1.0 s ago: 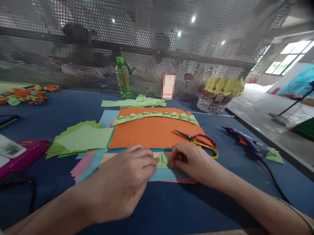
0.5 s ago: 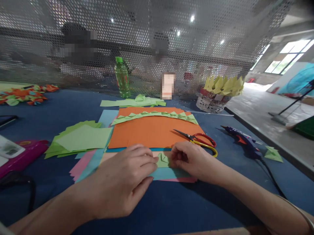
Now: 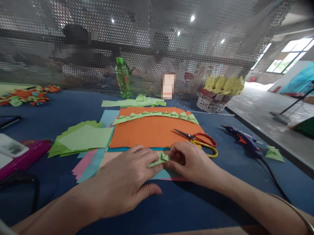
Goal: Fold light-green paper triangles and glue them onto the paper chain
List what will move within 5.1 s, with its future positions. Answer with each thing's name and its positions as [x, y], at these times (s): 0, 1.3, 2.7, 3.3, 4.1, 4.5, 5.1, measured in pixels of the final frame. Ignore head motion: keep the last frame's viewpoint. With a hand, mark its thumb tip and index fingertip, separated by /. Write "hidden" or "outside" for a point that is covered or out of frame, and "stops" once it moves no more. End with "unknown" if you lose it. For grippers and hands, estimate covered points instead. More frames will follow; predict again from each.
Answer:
left hand: [160, 188]/[165, 171] [159, 189]/[160, 175] [156, 160]/[154, 161] [156, 160]/[159, 156] [157, 160]/[155, 159] [155, 160]/[157, 163] [158, 158]/[159, 162]
right hand: [166, 164]/[174, 161] [172, 163]/[174, 161] [169, 162]/[165, 157] [173, 161]/[162, 158] [172, 160]/[162, 159] [172, 161]/[166, 163] [170, 161]/[165, 161]

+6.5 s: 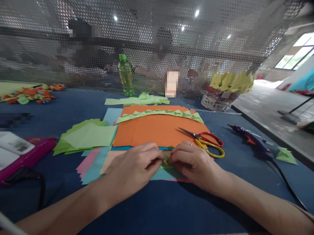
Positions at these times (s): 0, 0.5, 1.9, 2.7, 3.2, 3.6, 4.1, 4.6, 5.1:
left hand: [159, 158]/[161, 164] [157, 160]/[157, 166] [159, 172]/[167, 168] [160, 174]/[165, 174] [162, 173]/[165, 174] [159, 177]/[166, 173] [155, 160]/[165, 164] [146, 132]/[153, 133] [156, 112]/[155, 108]
right hand: [176, 160]/[170, 167] [178, 162]/[171, 167] [180, 164]/[170, 172] [179, 163]/[178, 171] [181, 165]/[178, 172] [182, 164]/[179, 172] [182, 154]/[176, 160] [174, 152]/[172, 157] [179, 148]/[174, 151]

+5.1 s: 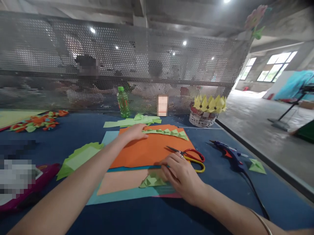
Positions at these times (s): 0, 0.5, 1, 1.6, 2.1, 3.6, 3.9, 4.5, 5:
light-green paper chain: [153, 131] [135, 137] [119, 144] [122, 142] [115, 152] [107, 150] [107, 149] [112, 144] [112, 144]
dark blue hot glue gun: [231, 153] [231, 153] [231, 153] [231, 153] [228, 151] [195, 150] [194, 153] [195, 155] [194, 156]
left hand: [148, 133]/[148, 128] [135, 139]/[135, 135] [149, 142]/[150, 135] [163, 140]/[162, 137] [167, 151]/[162, 149] [161, 153]/[155, 148] [162, 154]/[155, 148] [162, 147]/[158, 147] [162, 148]/[158, 148]
right hand: [164, 166]/[160, 169] [169, 160]/[165, 163] [176, 150]/[172, 151] [242, 162]/[243, 166] [224, 154]/[234, 163] [190, 159]/[188, 164] [189, 162]/[186, 165] [191, 164]/[189, 169] [188, 165]/[187, 169]

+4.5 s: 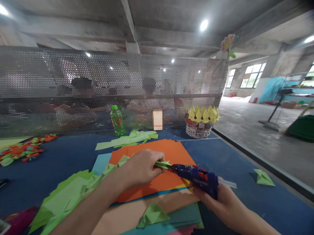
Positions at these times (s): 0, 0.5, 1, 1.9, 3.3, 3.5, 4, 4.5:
folded light-green paper triangle: [153, 215] [153, 215] [153, 215] [153, 215] [153, 215] [153, 215] [153, 214] [172, 165]
light-green paper chain: [104, 175] [104, 175] [103, 175] [100, 174] [88, 188] [88, 189] [93, 183] [97, 183]
dark blue hot glue gun: [198, 177] [197, 179] [198, 178] [198, 176] [230, 169] [233, 174] stops
left hand: [161, 169]/[156, 169] [162, 170]/[157, 170] [162, 167]/[157, 168] [160, 163]/[154, 164] [159, 171]/[152, 164] [159, 171]/[152, 165] [159, 169]/[152, 165] [160, 174]/[154, 169]
right hand: [195, 187]/[194, 193] [193, 189]/[192, 194] [192, 190]/[194, 197] [193, 186]/[198, 196] [231, 171]/[237, 176] [181, 199]/[182, 200] [162, 208]/[160, 209] [179, 166]/[178, 170]

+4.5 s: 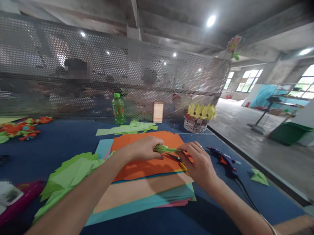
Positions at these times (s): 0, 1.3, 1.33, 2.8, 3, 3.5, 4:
folded light-green paper triangle: [174, 151] [174, 152] [174, 152] [175, 156] [178, 158] stops
left hand: [162, 158]/[157, 153] [166, 163]/[159, 157] [166, 163]/[159, 157] [165, 160]/[162, 161] [167, 161]/[162, 162] [170, 165]/[170, 158] [171, 161]/[172, 157]
right hand: [180, 151]/[179, 155] [179, 151]/[178, 155] [179, 151]/[178, 155] [176, 157]/[176, 158] [173, 160]/[173, 155] [176, 161]/[174, 162] [176, 162]/[174, 163]

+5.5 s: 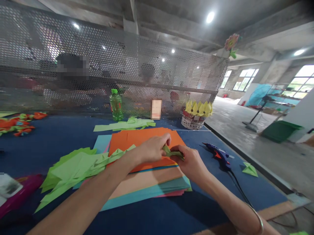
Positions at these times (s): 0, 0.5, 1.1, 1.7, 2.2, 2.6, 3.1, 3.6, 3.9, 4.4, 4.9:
folded light-green paper triangle: [175, 153] [172, 153] [176, 154] [175, 144] [176, 140] [177, 134] [177, 136] [182, 141] stops
light-green paper chain: [112, 157] [113, 157] [113, 158] [127, 155] [127, 151] [133, 133] [137, 136] [140, 136] [140, 136] [140, 136] [136, 135]
left hand: [171, 152]/[169, 148] [170, 153]/[169, 147] [172, 154]/[171, 148] [156, 146]/[157, 133] [116, 161]/[115, 155] [126, 137]/[125, 131] [129, 138]/[128, 133] [119, 137]/[119, 132] [122, 141]/[123, 136] [133, 138]/[134, 132] [151, 139]/[152, 132]
right hand: [174, 156]/[170, 153] [173, 149]/[171, 152] [172, 155]/[171, 156] [178, 146]/[177, 147] [176, 144]/[177, 145] [173, 135]/[174, 133] [175, 135]/[176, 132] [168, 158]/[165, 156] [161, 171]/[155, 171] [163, 175]/[157, 174] [163, 178]/[157, 176]

